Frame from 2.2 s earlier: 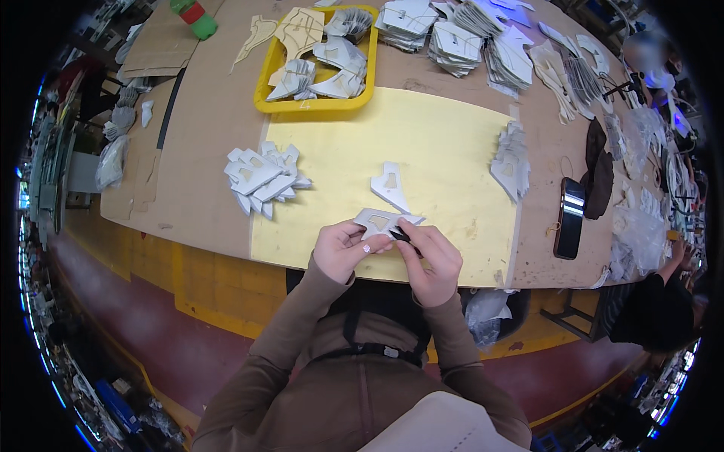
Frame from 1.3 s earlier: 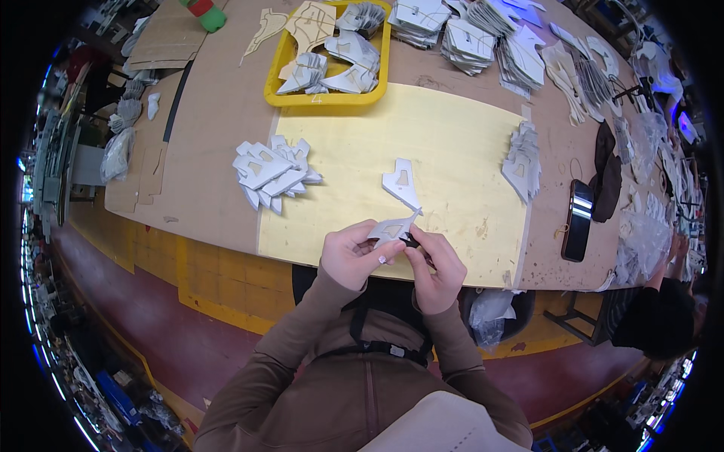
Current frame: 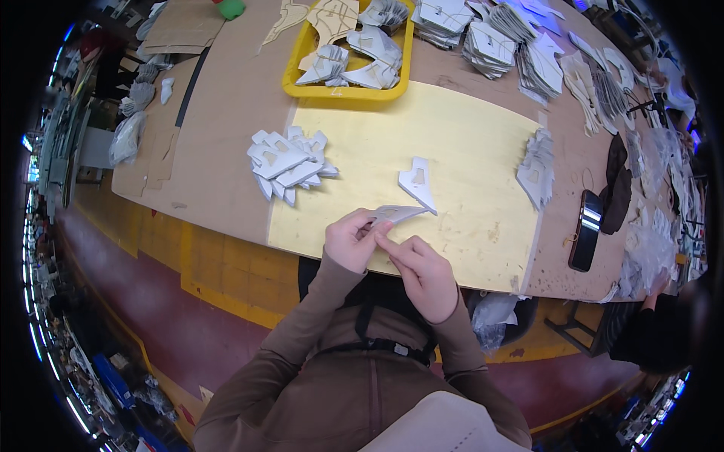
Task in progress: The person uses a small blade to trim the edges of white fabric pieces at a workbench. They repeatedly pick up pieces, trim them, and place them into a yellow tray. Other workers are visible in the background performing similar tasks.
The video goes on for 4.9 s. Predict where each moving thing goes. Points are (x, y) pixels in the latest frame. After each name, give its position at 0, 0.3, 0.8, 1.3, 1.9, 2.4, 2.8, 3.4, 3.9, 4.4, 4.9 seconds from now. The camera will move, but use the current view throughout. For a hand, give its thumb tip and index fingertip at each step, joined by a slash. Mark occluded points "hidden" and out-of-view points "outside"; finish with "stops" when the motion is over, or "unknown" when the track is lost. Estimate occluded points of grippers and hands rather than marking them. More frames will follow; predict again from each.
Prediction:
thread snips: hidden (408, 261) (444, 252) (424, 233) (431, 230) (426, 238) (434, 238) (454, 229) (467, 223) (474, 233) (474, 233)
white fabric piece: (396, 214) (315, 166) (315, 166) (315, 166) (315, 166) (315, 166) (315, 166) (315, 166) hidden hidden hidden
white fabric piece: (417, 183) (417, 183) (421, 190) (418, 208) (416, 220) (420, 220) (418, 217) (413, 211) (305, 168) hidden hidden
left hand: (386, 225)/(381, 220) (310, 182)/(289, 165) (412, 192)/(403, 176) (409, 229)/(400, 194) (412, 239)/(389, 214) (410, 241)/(388, 215) (407, 238)/(381, 216) (402, 226)/(382, 201) (291, 182)/(279, 170) (381, 236)/(359, 183) (403, 266)/(404, 209)
right hand: (395, 263)/(382, 239) (406, 269)/(398, 240) (433, 255)/(434, 228) (425, 238)/(426, 213) (426, 240)/(431, 214) (423, 244)/(427, 220) (421, 242)/(421, 221) (407, 256)/(401, 236) (463, 229)/(467, 205) (366, 262)/(360, 243) (392, 289)/(387, 281)

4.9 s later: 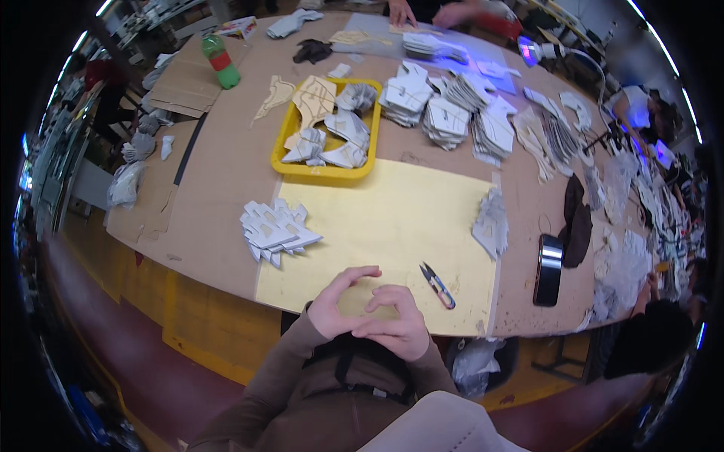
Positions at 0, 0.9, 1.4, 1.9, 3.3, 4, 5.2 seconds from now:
pile of white fabric pieces: (276, 229) (276, 229) (282, 226) (289, 230) (310, 233) (374, 280) (413, 264)
left hand: (374, 318)/(373, 269) (278, 218)/(250, 207) (281, 218)/(257, 207) (290, 220)/(263, 208) (324, 228)/(305, 207) (386, 274)/(383, 245) (379, 261)/(378, 225)
right hand: (365, 336)/(360, 328) (549, 303)/(555, 296) (536, 253)/(545, 245) (481, 261)/(494, 241) (406, 266)/(424, 233) (408, 282)/(428, 242) (411, 272)/(431, 242)

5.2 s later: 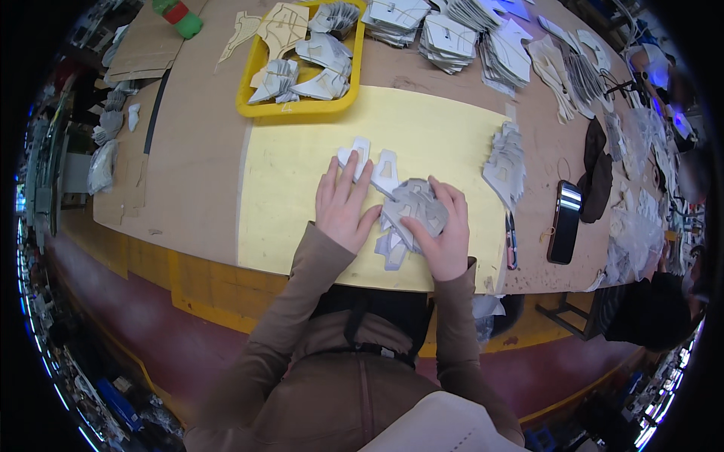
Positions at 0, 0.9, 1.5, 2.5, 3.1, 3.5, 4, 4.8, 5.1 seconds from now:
pile of white fabric pieces: (412, 215) (423, 209) (396, 195) (234, 174) stops
stack of grey-white fabric pieces: (505, 165) (505, 165) (495, 163) (286, 194) (292, 196) (292, 196) (292, 196) (298, 218) (304, 244)
white fabric piece: (355, 155) (355, 155) (355, 155) (355, 155) (355, 155) (328, 129) (320, 173) hidden hidden
white fabric piece: (386, 173) (386, 173) (386, 173) (386, 173) (361, 139) (341, 131) (331, 174) hidden hidden
left hand: (372, 207)/(368, 166) (368, 197)/(367, 169) (419, 228)/(417, 198) (318, 218)/(295, 184) (282, 214)/(263, 191) (284, 215)/(275, 196) (289, 219)/(274, 195) (288, 229)/(285, 203) (290, 246)/(288, 217)
right hand: (411, 220)/(433, 185) (567, 289)/(589, 278) (483, 156)/(506, 115) (285, 183)/(275, 138) (386, 136)/(383, 112) (353, 125)/(356, 113) (359, 173)/(356, 160) (314, 237)/(312, 202) (322, 247)/(316, 218)

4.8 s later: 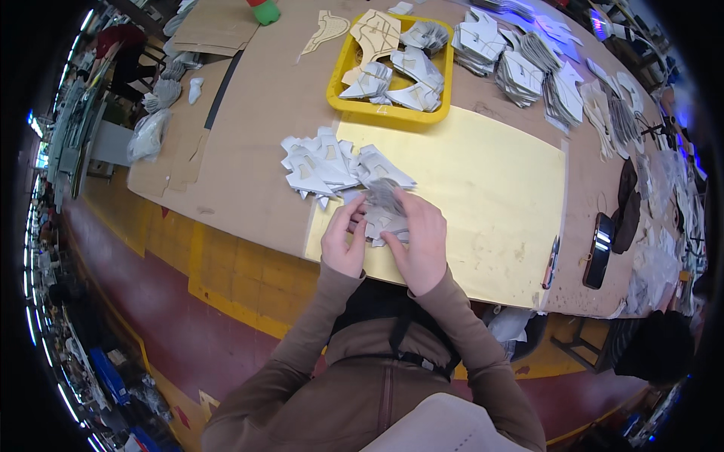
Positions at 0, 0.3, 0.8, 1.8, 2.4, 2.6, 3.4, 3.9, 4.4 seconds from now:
stack of grey-white fabric pieces: (384, 212) (385, 238) (406, 244) (421, 252) (454, 251) (471, 211) (451, 164) (426, 153) (440, 166)
white fabric piece: hidden hidden hidden hidden hidden hidden hidden (493, 153) (528, 178)
left hand: (359, 224)/(361, 198) (359, 241)/(365, 211) (394, 254)/(406, 226) (417, 254)/(422, 205) (429, 272)/(441, 203) (455, 249)/(474, 176) (443, 166)/(448, 152) (423, 153)/(417, 125) (440, 173)/(435, 132)
right hand: (389, 234)/(397, 200) (393, 245)/(395, 216) (411, 261)/(414, 224) (421, 266)/(427, 229) (442, 265)/(453, 224) (466, 230)/(476, 181) (469, 167)/(469, 157) (501, 150)/(499, 143) (540, 173)/(541, 163)

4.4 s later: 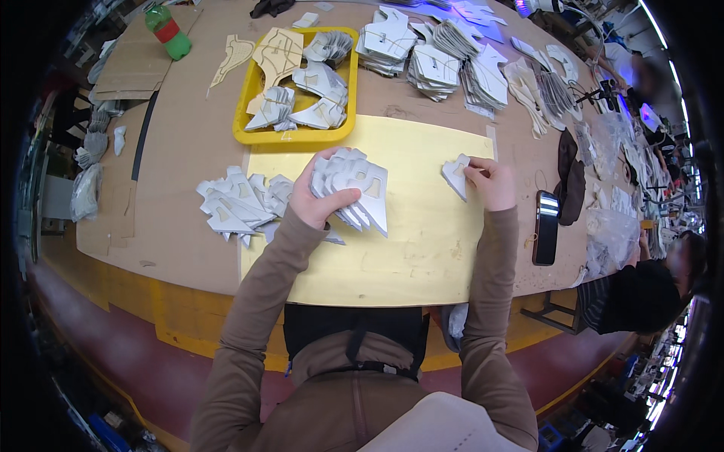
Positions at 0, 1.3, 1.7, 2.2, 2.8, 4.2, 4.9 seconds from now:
stack of grey-white fabric pieces: (351, 189) (338, 178) (334, 178) (340, 178) (342, 173) (343, 176) (346, 187)
white fabric piece: hidden (373, 177) (367, 181) (372, 181) (386, 164) (383, 158) (383, 158)
white fabric piece: hidden hidden hidden hidden hidden (474, 169) (458, 173)
left hand: (355, 194)/(346, 151) (345, 174)/(342, 142) (347, 176)/(339, 142) (340, 173)/(341, 141) (327, 177)/(340, 138) (341, 181)/(340, 139) (353, 187)/(358, 149)
right hand: (468, 167)/(469, 157) (392, 158)/(389, 146) (381, 164)/(374, 149) (392, 163)/(386, 152) (397, 145)/(397, 125) (482, 159)/(480, 147) (389, 184)/(389, 177)

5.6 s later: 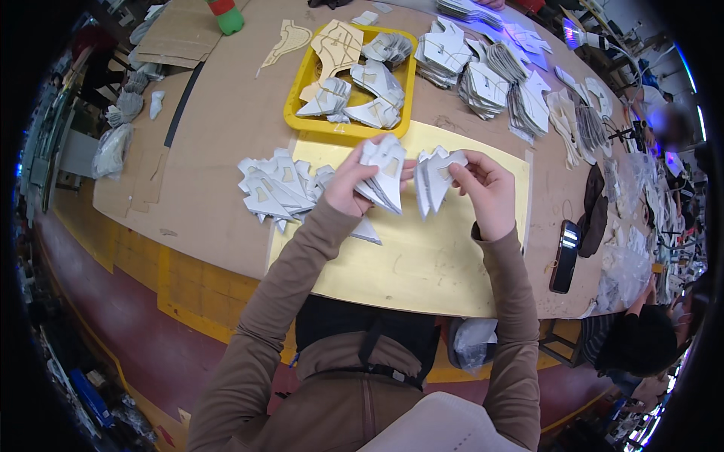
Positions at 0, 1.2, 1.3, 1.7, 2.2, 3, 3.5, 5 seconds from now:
stack of grey-white fabric pieces: (382, 173) (390, 178) (394, 181) (386, 193) (381, 179) (384, 179) (423, 194) hidden
white fabric piece: hidden hidden hidden (428, 181) (387, 210) (437, 178) hidden hidden
left hand: (376, 166)/(386, 136) (389, 169)/(395, 151) (384, 163)/(402, 155) (356, 144)/(408, 155) (380, 159)/(395, 156) (383, 165)/(388, 155) (407, 194)/(418, 173) (348, 214)/(314, 175)
right hand: (453, 169)/(451, 158) (444, 173)/(445, 158) (438, 176)/(440, 163) (446, 168)/(445, 169) (409, 198)/(412, 195) (458, 170)/(463, 163) (439, 198)/(441, 180) (405, 229)/(407, 196)

